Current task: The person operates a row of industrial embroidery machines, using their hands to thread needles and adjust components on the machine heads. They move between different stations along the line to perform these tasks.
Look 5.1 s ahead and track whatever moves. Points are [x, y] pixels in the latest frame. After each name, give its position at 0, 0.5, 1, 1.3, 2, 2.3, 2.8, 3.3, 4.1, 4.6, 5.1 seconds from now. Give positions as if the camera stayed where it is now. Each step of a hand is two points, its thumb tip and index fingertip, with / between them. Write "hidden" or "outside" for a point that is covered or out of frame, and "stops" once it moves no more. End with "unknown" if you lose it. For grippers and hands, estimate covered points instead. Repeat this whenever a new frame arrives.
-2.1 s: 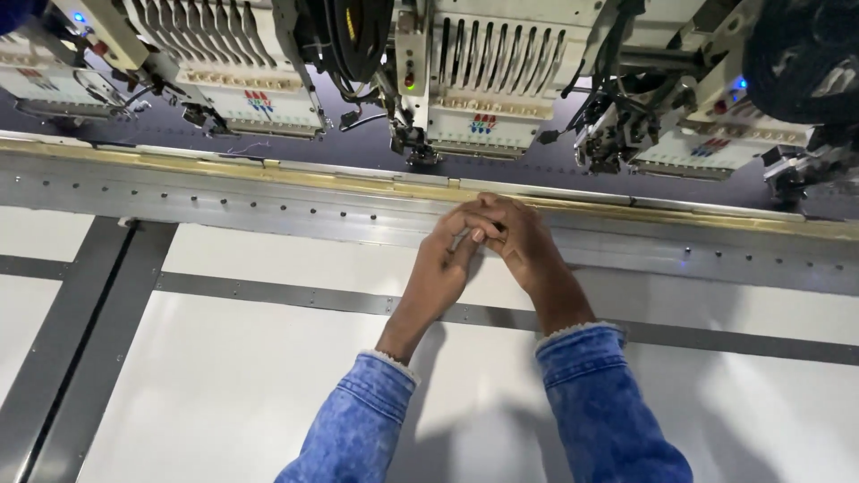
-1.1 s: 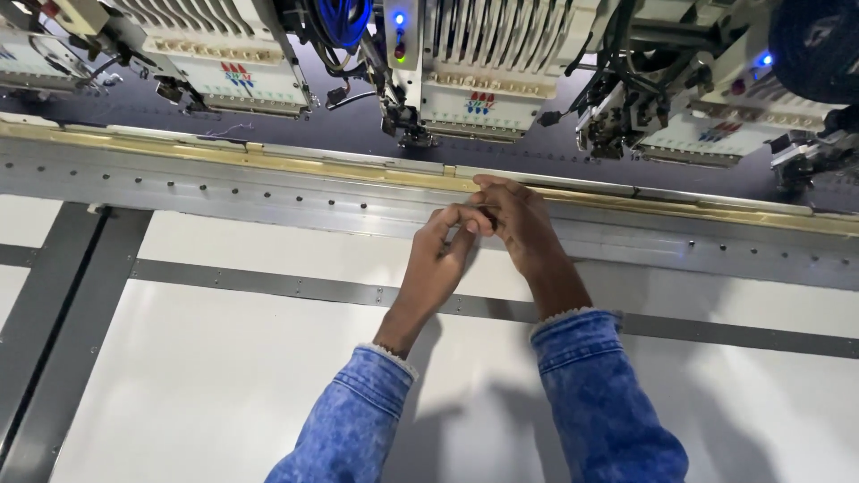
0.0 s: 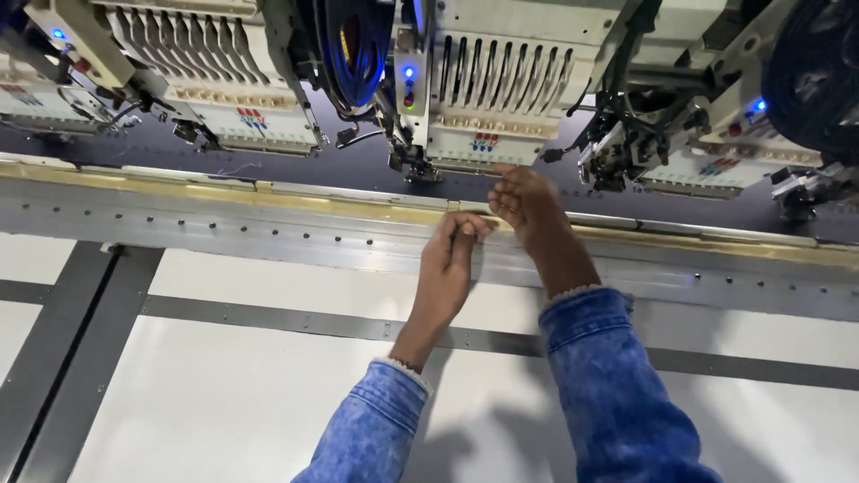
thin white thread: [244, 168] [244, 168] [244, 168] [244, 168] [244, 168] [244, 168] [240, 161] [227, 162] [190, 186] [247, 177] [228, 151]
left hand: [466, 220]/[487, 227] [459, 213]/[477, 222] [462, 212]/[479, 218] [452, 222]/[468, 224] [206, 219]/[210, 218] [209, 173]/[216, 183] [236, 163]/[241, 182] [219, 162]/[213, 166] [188, 190]/[188, 189] [209, 183]/[211, 183] [202, 172]/[206, 171]
right hand: [505, 170]/[499, 171] [500, 165]/[489, 165] [493, 167]/[495, 168] [502, 169]/[500, 176] [301, 243]/[301, 236] [269, 205]/[268, 193] [254, 203]/[255, 176] [259, 205]/[261, 178] [259, 213]/[256, 186] [272, 151]/[266, 159] [247, 131]/[243, 147]

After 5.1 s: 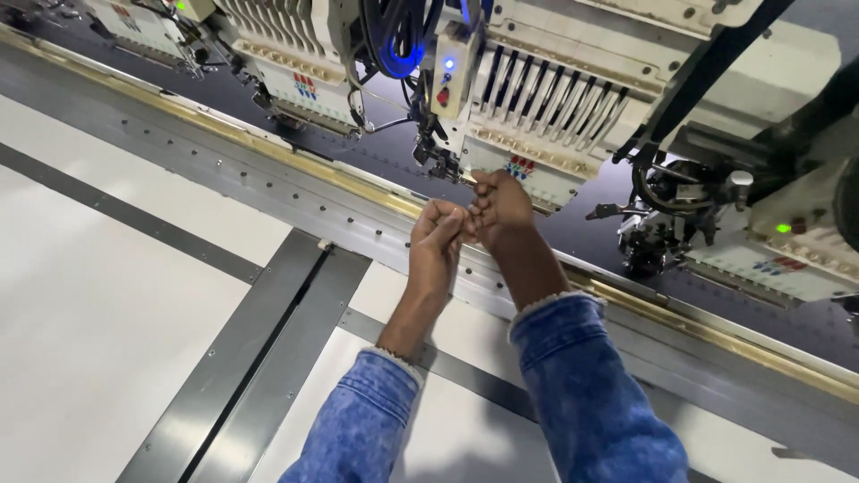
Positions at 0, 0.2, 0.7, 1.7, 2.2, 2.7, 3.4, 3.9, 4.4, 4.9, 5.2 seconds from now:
left hand: [459, 211]/[463, 212] [455, 214]/[456, 214] [454, 231]/[457, 233] outside unknown
right hand: [486, 174]/[476, 187] [472, 181]/[465, 188] [482, 236]/[475, 215] outside unknown

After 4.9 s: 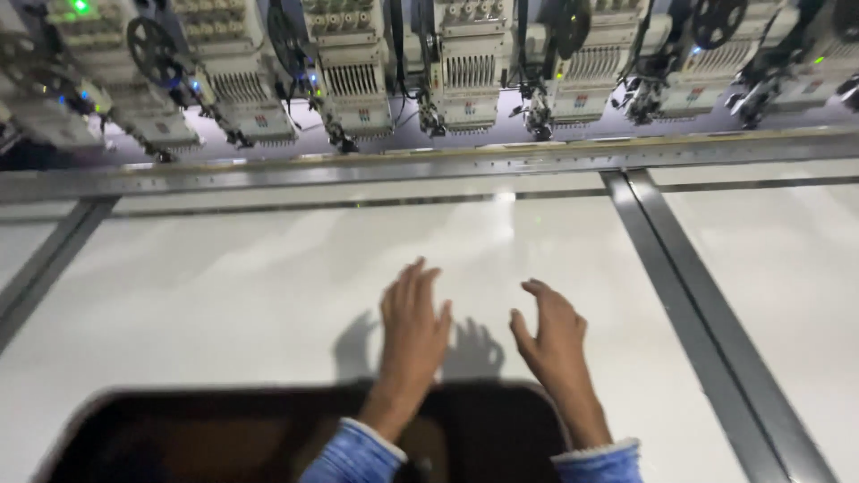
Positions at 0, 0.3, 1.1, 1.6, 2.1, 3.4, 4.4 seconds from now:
thin white thread: hidden hidden [581, 130] [586, 133] [585, 120] [587, 113] hidden
left hand: [446, 304]/[437, 272] [476, 207]/[476, 182] [562, 139]/[564, 130] [566, 142]/[568, 135] [567, 133]/[571, 137] [561, 142]/[570, 137] [445, 152]/[441, 152]
right hand: [515, 316]/[525, 285] [504, 220]/[512, 202] [598, 132]/[598, 131] [591, 132]/[589, 127] [583, 134]/[581, 140] [589, 115]/[588, 120] [474, 150]/[472, 150]

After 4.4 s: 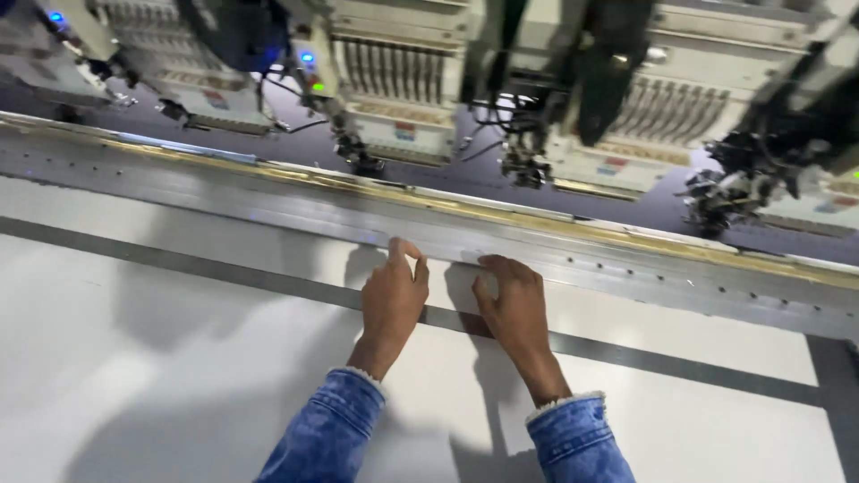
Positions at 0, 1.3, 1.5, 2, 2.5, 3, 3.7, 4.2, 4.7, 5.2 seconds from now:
thin white thread: hidden hidden hidden hidden [362, 157] [368, 161] [321, 160] [330, 155] [331, 144] hidden
left hand: [421, 261]/[414, 259] [454, 260]/[445, 246] [372, 260]/[380, 261] [260, 199]/[287, 226] [266, 179]/[292, 206] [257, 181]/[285, 206] [323, 189]/[309, 198] [290, 212]/[308, 213] [303, 211]/[315, 214] [338, 249]/[347, 265]
right hand: [482, 274]/[480, 260] [508, 279]/[509, 292] [435, 287]/[438, 276] [355, 191]/[354, 189] [368, 161]/[386, 157] [380, 160]/[381, 158] [299, 249]/[298, 244] [353, 149]/[346, 152] [339, 148]/[338, 154] [374, 244]/[340, 272]

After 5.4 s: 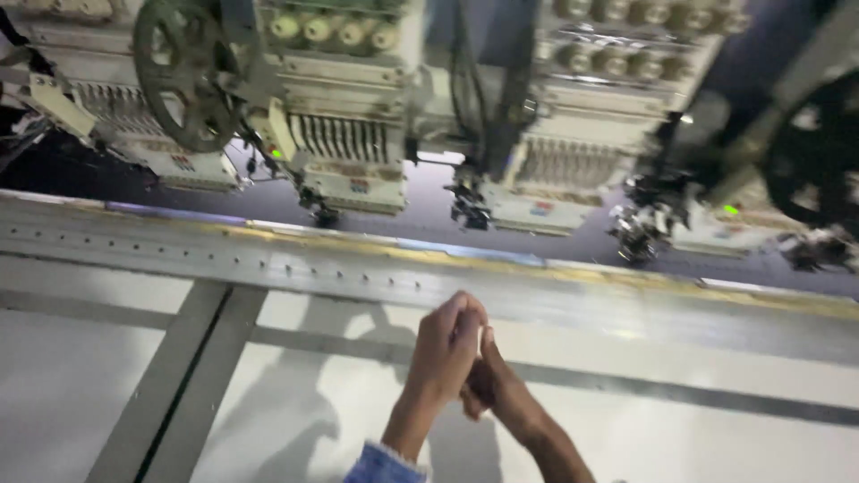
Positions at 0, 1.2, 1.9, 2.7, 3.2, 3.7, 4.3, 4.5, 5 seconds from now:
left hand: [474, 317]/[482, 330] outside unknown
right hand: [486, 331]/[471, 399] outside unknown

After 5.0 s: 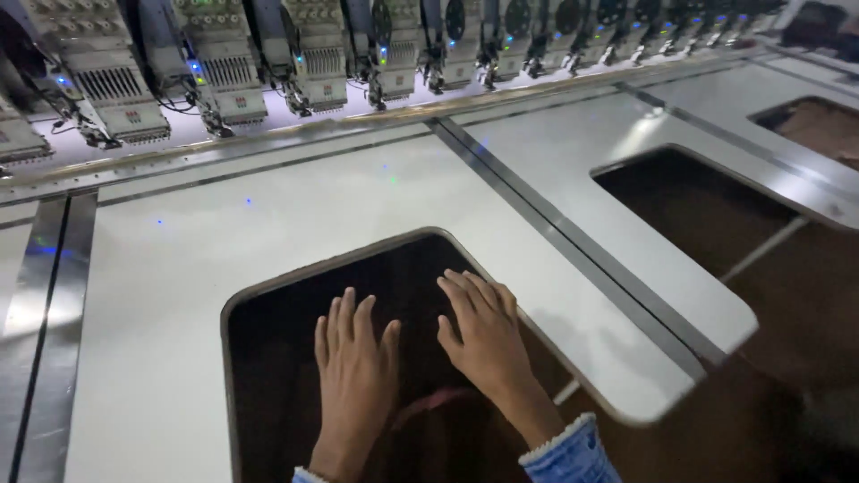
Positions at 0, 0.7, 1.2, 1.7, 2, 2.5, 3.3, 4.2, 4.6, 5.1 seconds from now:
left hand: [396, 329]/[372, 300] [391, 134]/[383, 126] [402, 92]/[391, 87] [406, 97]/[402, 97] [402, 101]/[400, 99] [403, 101]/[400, 100] [403, 106]/[398, 104] [401, 104]/[397, 105] [330, 112]/[329, 113] [320, 121]/[318, 120]
right hand: [443, 318]/[439, 281] [409, 146]/[407, 128] [405, 95]/[407, 87] [413, 98]/[417, 98] [409, 100]/[410, 97] [411, 104]/[408, 102] [425, 92]/[425, 94] [427, 102]/[431, 106] [363, 117]/[365, 121] [334, 119]/[332, 115]

